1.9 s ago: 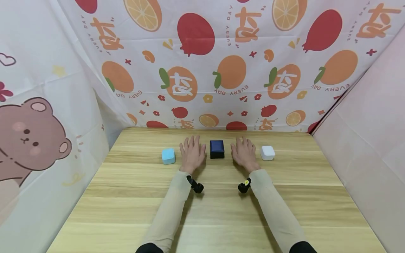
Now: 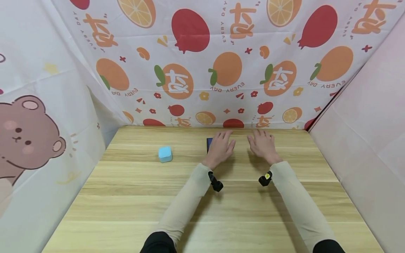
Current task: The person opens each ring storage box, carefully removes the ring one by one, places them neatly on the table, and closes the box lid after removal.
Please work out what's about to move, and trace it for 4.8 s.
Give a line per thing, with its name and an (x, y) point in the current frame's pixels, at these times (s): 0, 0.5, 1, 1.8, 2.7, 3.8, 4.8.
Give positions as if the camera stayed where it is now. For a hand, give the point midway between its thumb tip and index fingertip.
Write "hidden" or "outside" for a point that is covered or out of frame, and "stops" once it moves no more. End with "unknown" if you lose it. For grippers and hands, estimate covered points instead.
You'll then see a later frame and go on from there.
left hand: (224, 136) (235, 140) (241, 143) (245, 145) (248, 148) (252, 149) (253, 149)
right hand: (240, 132) (247, 133) (251, 135) (254, 140) (256, 148) stops

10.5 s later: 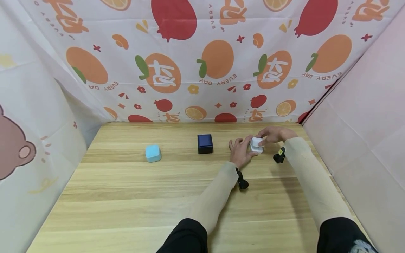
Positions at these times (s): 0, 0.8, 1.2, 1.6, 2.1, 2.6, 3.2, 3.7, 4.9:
right hand: (247, 142) (247, 141) (247, 141) (247, 141) (247, 140) (246, 138) (247, 135) (250, 131) (253, 135)

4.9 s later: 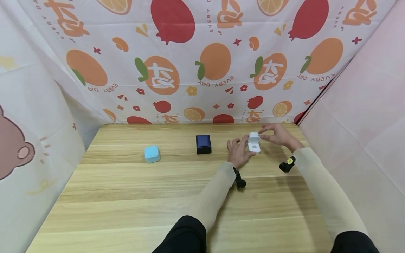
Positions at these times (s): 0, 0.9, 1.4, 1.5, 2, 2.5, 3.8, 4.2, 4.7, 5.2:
right hand: (250, 135) (250, 143) (248, 145) stops

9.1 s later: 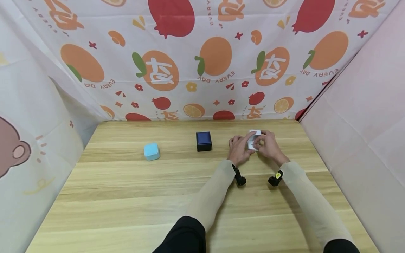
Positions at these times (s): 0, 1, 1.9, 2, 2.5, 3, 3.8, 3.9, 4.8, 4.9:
right hand: (245, 146) (245, 147) (245, 147) (245, 146) (246, 147) (250, 139) (251, 140) (251, 141) (250, 149) (250, 150)

